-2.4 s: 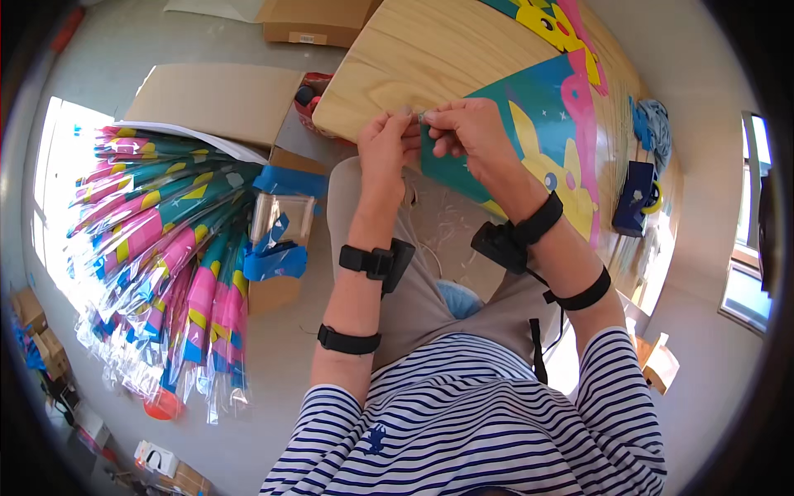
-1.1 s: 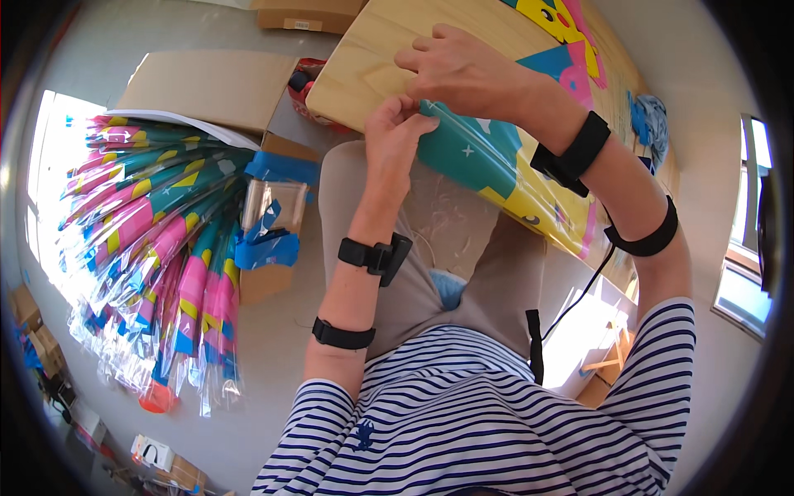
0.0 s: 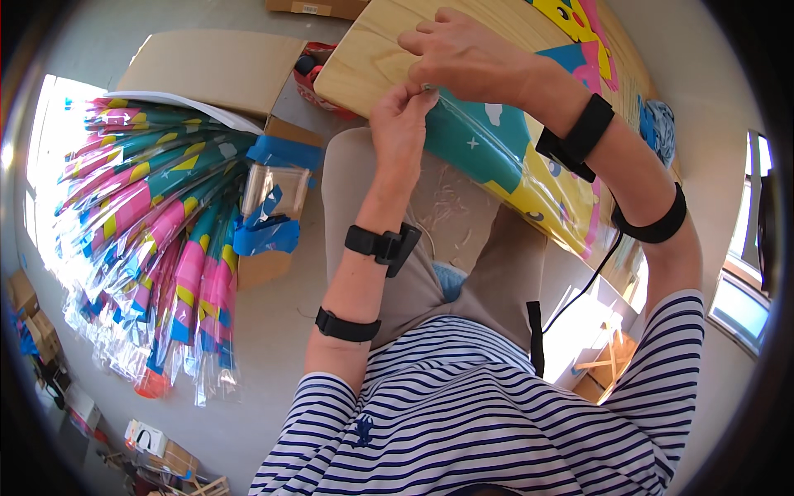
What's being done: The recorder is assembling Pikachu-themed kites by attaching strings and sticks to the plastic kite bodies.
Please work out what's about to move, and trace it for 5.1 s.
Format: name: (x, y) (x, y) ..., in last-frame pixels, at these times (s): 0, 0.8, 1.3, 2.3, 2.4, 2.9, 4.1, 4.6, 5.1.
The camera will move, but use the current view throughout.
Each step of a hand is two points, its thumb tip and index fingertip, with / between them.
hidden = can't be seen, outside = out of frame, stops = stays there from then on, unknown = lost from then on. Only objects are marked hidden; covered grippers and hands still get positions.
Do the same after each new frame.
Pikachu plastic kite sheet: (521, 159) (517, 150) (515, 149) (512, 156) (511, 153) (550, 150) (687, 390) (520, 224) (489, 187)
left hand: (434, 91)/(436, 90) (433, 96)/(431, 91) (409, 84)/(409, 84) (421, 98)/(419, 95) (419, 98)/(418, 97) (414, 95)/(414, 95) unknown
right hand: (437, 80)/(436, 82) (445, 98)/(444, 85) (441, 101)/(443, 88) (429, 92)/(427, 87) (427, 89)/(428, 87) (447, 150)/(442, 136) unknown

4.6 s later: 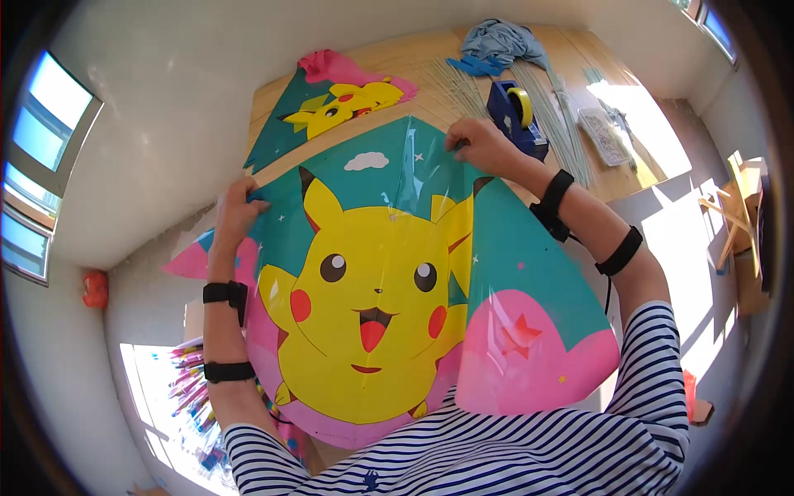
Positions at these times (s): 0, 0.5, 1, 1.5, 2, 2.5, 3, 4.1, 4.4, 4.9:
Pikachu plastic kite sheet: (378, 285) (365, 277) (389, 267) stops
piece of clear tape: hidden hidden hidden (532, 145) (538, 152) (536, 158) (537, 156) (536, 156) (536, 159) (545, 176)
left hand: (261, 208)/(252, 201) (337, 247)/(336, 213) (378, 266)/(382, 223) stops
right hand: (460, 158)/(450, 149) (435, 192)/(428, 185) (538, 129)/(542, 135) (539, 137)/(539, 141) (547, 154)/(544, 157) (543, 159)/(540, 162) (540, 159)/(540, 160) (542, 161)/(542, 160) (541, 162)/(542, 162) (545, 178)/(544, 181)

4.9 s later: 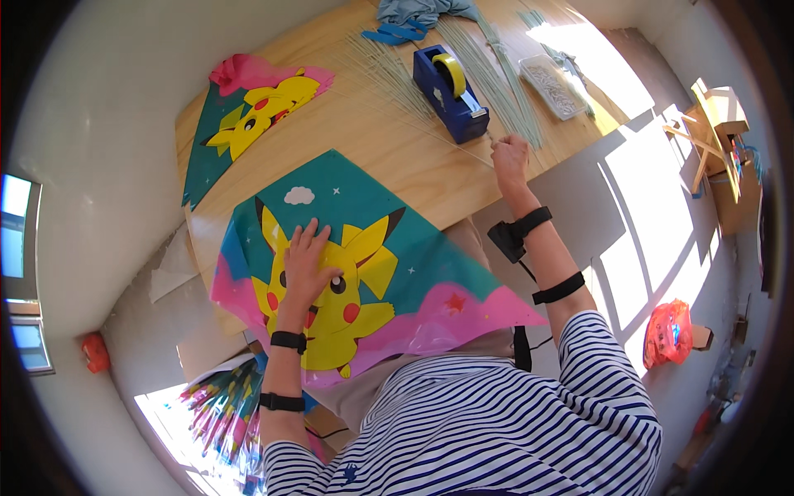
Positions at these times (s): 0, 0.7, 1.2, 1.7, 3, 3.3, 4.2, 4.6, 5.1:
Pikachu plastic kite sheet: (347, 273) (334, 273) (335, 267) (336, 267) (339, 267) (329, 269) (290, 282) (269, 347) (282, 372)
piece of clear tape: (493, 140) (332, 138) (338, 149) (338, 151) hidden hidden hidden hidden hidden
left hand: (336, 274)/(329, 230) (346, 215)/(340, 188) (353, 200)/(345, 176) (356, 197)/(346, 176) (355, 191)/(345, 170) (318, 173)/(309, 161) (253, 192)/(250, 181) (200, 245)/(200, 240) (235, 281)/(225, 276)
right hand: (493, 142)/(493, 145) (349, 130)/(349, 126) (343, 139)/(341, 138) (346, 139)/(343, 140) (370, 167)/(376, 159) (371, 176)/(378, 167) (281, 163)/(279, 161) (253, 246)/(250, 240) (266, 276)/(258, 255)

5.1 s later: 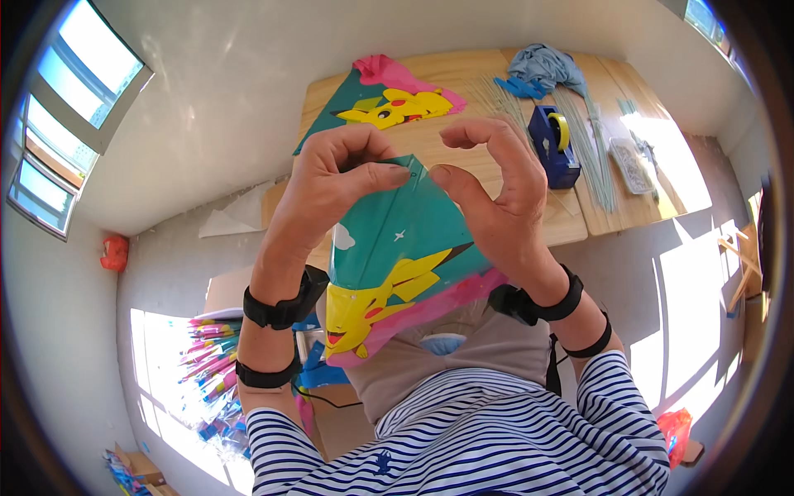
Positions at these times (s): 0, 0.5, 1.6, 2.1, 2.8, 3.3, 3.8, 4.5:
Pikachu plastic kite sheet: (391, 267) (394, 261) (429, 229) (492, 198) (435, 204) (443, 230) (429, 221) (395, 228)
left hand: (401, 174)/(393, 169) (413, 178)/(402, 171) (370, 230)/(345, 186) (361, 257)/(347, 223) (364, 259)/(368, 259) (379, 247)/(360, 222) (408, 226)/(401, 196) (327, 192)/(332, 192)
right hand: (440, 171)/(448, 151) (444, 164)/(446, 154) (534, 96)/(520, 100) (661, 63)/(649, 57) (495, 75)/(487, 80) (488, 166)/(481, 161) (446, 131)/(443, 131) (479, 224)/(481, 199)

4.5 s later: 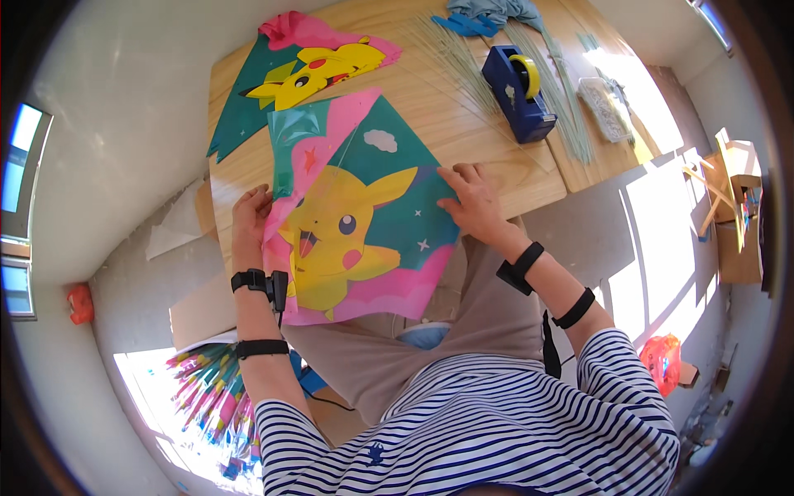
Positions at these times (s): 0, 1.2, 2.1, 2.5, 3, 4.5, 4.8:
Pikachu plastic kite sheet: (347, 217) (317, 205) (319, 204) (314, 213) (320, 205) (321, 207) (316, 216)
thin kite stick: hidden hidden hidden hidden hidden (444, 78) (382, 164)
left hand: (259, 189)/(265, 186) (313, 241)/(285, 209) (345, 237)/(323, 201) (353, 240)/(324, 209) (363, 240)/(330, 209) (371, 241)/(342, 207) (371, 252)/(345, 217)
right hand: (445, 196)/(444, 166) (440, 191)/(436, 168) (451, 217)/(449, 210) (476, 168)/(484, 168) (489, 143)/(491, 142) (468, 102)/(469, 103) (431, 171)/(432, 170)

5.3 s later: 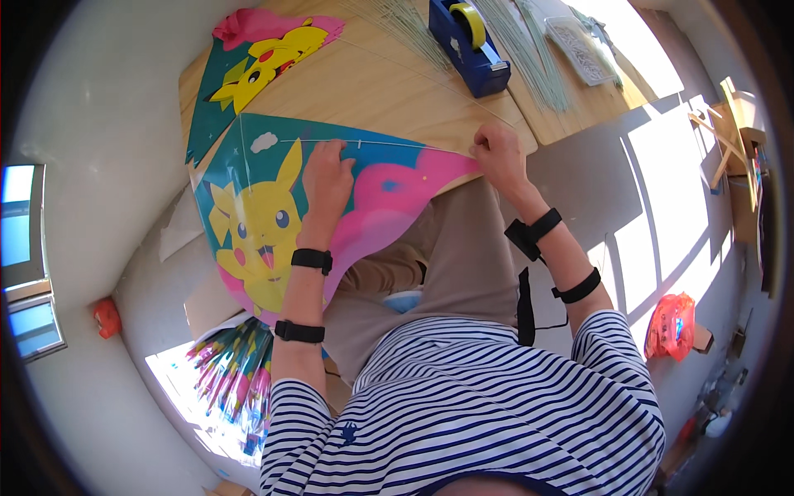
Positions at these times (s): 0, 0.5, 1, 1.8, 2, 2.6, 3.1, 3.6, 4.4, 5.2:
Pikachu plastic kite sheet: (288, 205) (306, 199) (309, 196) (312, 198) (312, 198) (312, 198) stops
left hand: (351, 163)/(345, 149) (401, 149)/(403, 146) (400, 148)/(406, 144) (404, 150)/(411, 147) (404, 150)/(411, 146) (405, 151)/(412, 146) (384, 146)/(383, 142) (362, 149)/(356, 143) (361, 141)/(362, 132) (358, 144)/(358, 136)
right hand: (478, 147)/(479, 143) (479, 159)/(480, 155) (483, 160)/(481, 156) (483, 160)/(480, 156) (483, 160)/(481, 156) (482, 157)/(480, 155) (464, 158)/(468, 158) stops

